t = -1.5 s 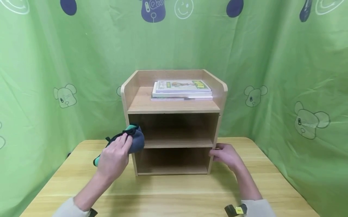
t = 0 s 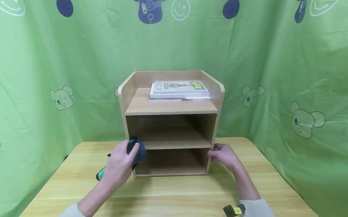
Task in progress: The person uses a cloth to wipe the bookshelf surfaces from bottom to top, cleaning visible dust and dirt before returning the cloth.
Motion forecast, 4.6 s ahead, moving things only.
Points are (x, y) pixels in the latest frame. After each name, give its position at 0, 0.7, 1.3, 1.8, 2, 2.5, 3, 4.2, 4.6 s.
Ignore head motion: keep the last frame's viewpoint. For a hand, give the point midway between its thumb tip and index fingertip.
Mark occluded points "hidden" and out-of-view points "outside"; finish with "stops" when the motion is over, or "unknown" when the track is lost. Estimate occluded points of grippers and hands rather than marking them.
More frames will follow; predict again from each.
dark blue and green cloth: (125, 157) (128, 180) (124, 171) (117, 158) (113, 149) (110, 110) (113, 147) (125, 179) (116, 158)
left hand: (144, 151) (151, 173) (146, 168) (142, 155) (141, 145) (126, 105) (136, 142) (147, 171) (142, 155)

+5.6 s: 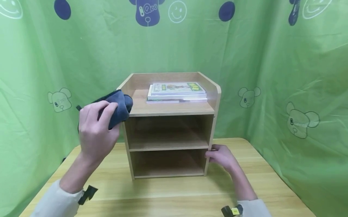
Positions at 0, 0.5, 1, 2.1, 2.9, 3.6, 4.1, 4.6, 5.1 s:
dark blue and green cloth: (110, 108) (118, 116) (126, 118) (198, 115) (147, 115) (157, 118) (198, 116) (180, 115) (135, 116)
left hand: (127, 110) (144, 116) (149, 118) (221, 118) (168, 120) (178, 120) (218, 119) (198, 120) (157, 120)

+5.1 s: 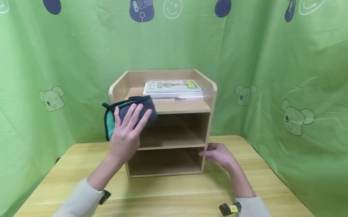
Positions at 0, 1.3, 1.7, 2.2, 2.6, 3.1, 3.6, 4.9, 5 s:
dark blue and green cloth: (129, 116) (130, 150) (138, 150) (174, 147) (187, 147) (174, 146) (137, 148) (186, 147) (185, 147)
left hand: (152, 119) (149, 155) (157, 155) (192, 152) (207, 153) (192, 153) (158, 154) (205, 151) (205, 152)

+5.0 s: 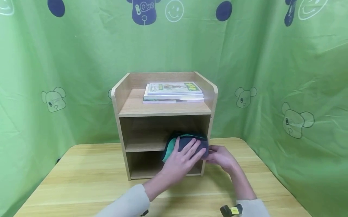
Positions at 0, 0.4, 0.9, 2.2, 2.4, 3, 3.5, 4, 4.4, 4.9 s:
dark blue and green cloth: (186, 148) (184, 165) (188, 181) (137, 183) (138, 184) (159, 182) (187, 181) (173, 181) (144, 183) (140, 182)
left hand: (205, 154) (205, 174) (207, 186) (153, 184) (154, 183) (178, 183) (204, 184) (193, 184) (165, 185) (162, 183)

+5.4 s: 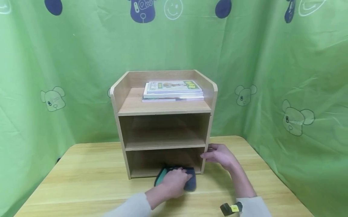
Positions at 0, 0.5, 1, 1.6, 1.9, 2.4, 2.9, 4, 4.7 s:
dark blue and green cloth: (175, 180) (186, 182) (182, 184) (170, 187) stops
left hand: (196, 182) (205, 185) (200, 187) (187, 187) (191, 173) (139, 121) (137, 133) (139, 142) (139, 143)
right hand: (211, 152) (210, 151) (210, 151) (210, 151) (211, 151) (211, 151) (210, 151) (210, 151) (205, 167)

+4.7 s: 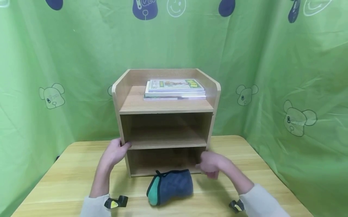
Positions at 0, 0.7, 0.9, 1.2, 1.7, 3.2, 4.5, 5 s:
dark blue and green cloth: (170, 187) (169, 186) (169, 186) (171, 184) (174, 165) (210, 84) (207, 84) (205, 81)
right hand: (206, 167) (171, 192) (172, 191) (174, 185) (183, 160) (214, 84) (216, 76) (213, 77)

